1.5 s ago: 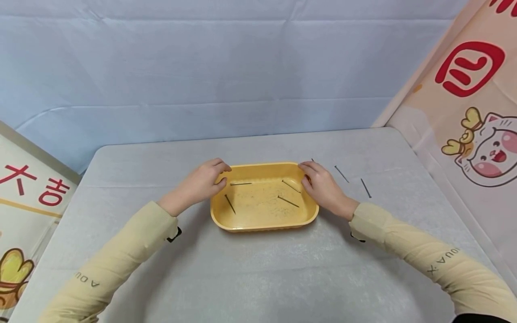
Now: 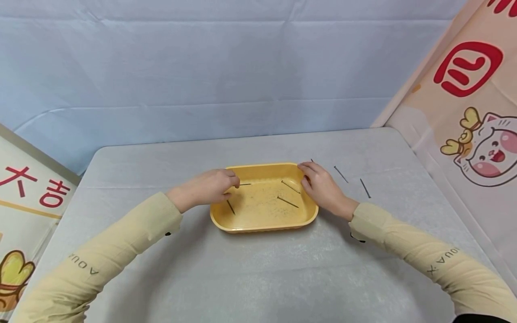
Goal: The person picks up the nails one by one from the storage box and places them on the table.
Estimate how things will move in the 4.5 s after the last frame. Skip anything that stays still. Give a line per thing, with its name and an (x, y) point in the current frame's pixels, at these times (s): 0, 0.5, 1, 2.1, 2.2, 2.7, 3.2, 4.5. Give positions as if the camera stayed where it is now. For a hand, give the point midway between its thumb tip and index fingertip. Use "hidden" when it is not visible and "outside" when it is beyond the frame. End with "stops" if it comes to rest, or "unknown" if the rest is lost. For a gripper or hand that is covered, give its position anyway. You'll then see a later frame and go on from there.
left hand: (239, 192) (240, 198) (239, 203) (237, 205) (237, 205) (237, 206) (237, 207) (239, 201)

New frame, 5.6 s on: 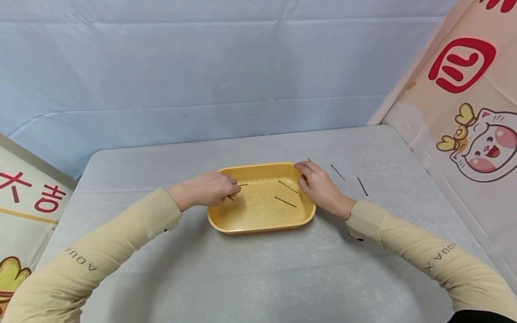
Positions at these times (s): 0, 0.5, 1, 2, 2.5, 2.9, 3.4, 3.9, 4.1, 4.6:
thin dark metal nail: (229, 197) (228, 195) (227, 189) (222, 175) (218, 169) (213, 166) (208, 165) (204, 167) (202, 167) (199, 166)
left hand: (233, 197) (228, 192) (225, 187) (223, 176) (223, 171) (219, 168) (213, 168) (209, 170) (208, 170) (204, 169)

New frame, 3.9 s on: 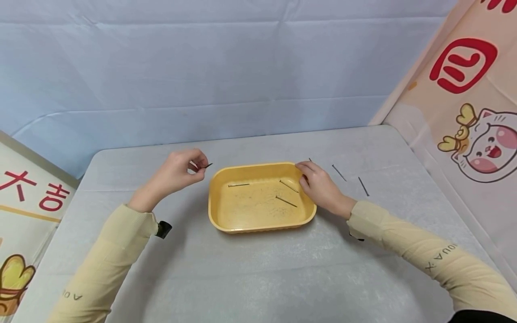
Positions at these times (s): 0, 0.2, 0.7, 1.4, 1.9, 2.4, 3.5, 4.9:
thin dark metal nail: (205, 167) (203, 167) (199, 166) (194, 168) (190, 170) (186, 170) (182, 176) (182, 186)
left hand: (210, 170) (209, 170) (205, 169) (201, 166) (197, 166) (194, 166) (189, 172) (189, 184)

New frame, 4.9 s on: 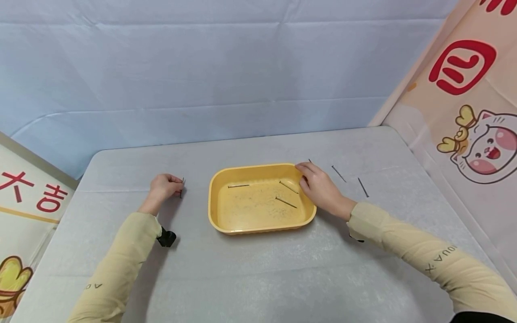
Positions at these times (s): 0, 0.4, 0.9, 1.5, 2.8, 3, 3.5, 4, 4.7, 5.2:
left hand: (188, 185) (189, 186) (187, 184) (190, 180) (198, 178) (199, 177) (203, 175) (206, 173) (213, 172) (219, 169)

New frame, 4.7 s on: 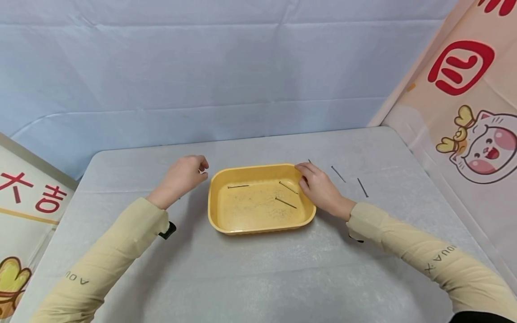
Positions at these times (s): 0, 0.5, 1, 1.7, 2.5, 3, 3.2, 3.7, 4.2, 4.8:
left hand: (213, 172) (218, 169) (222, 168) (231, 169) (242, 170) (249, 169) (250, 168) (256, 170) (260, 173) (256, 175)

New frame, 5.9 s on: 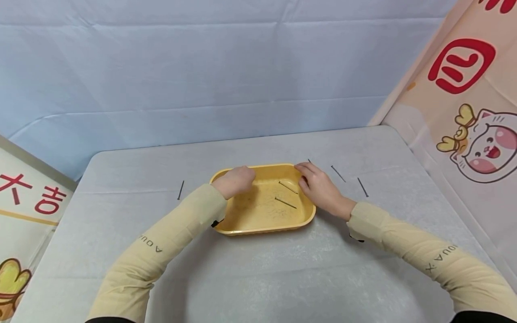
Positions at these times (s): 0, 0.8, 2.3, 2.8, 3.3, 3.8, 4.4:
thin dark metal nail: hidden hidden hidden (260, 183) hidden hidden (263, 170)

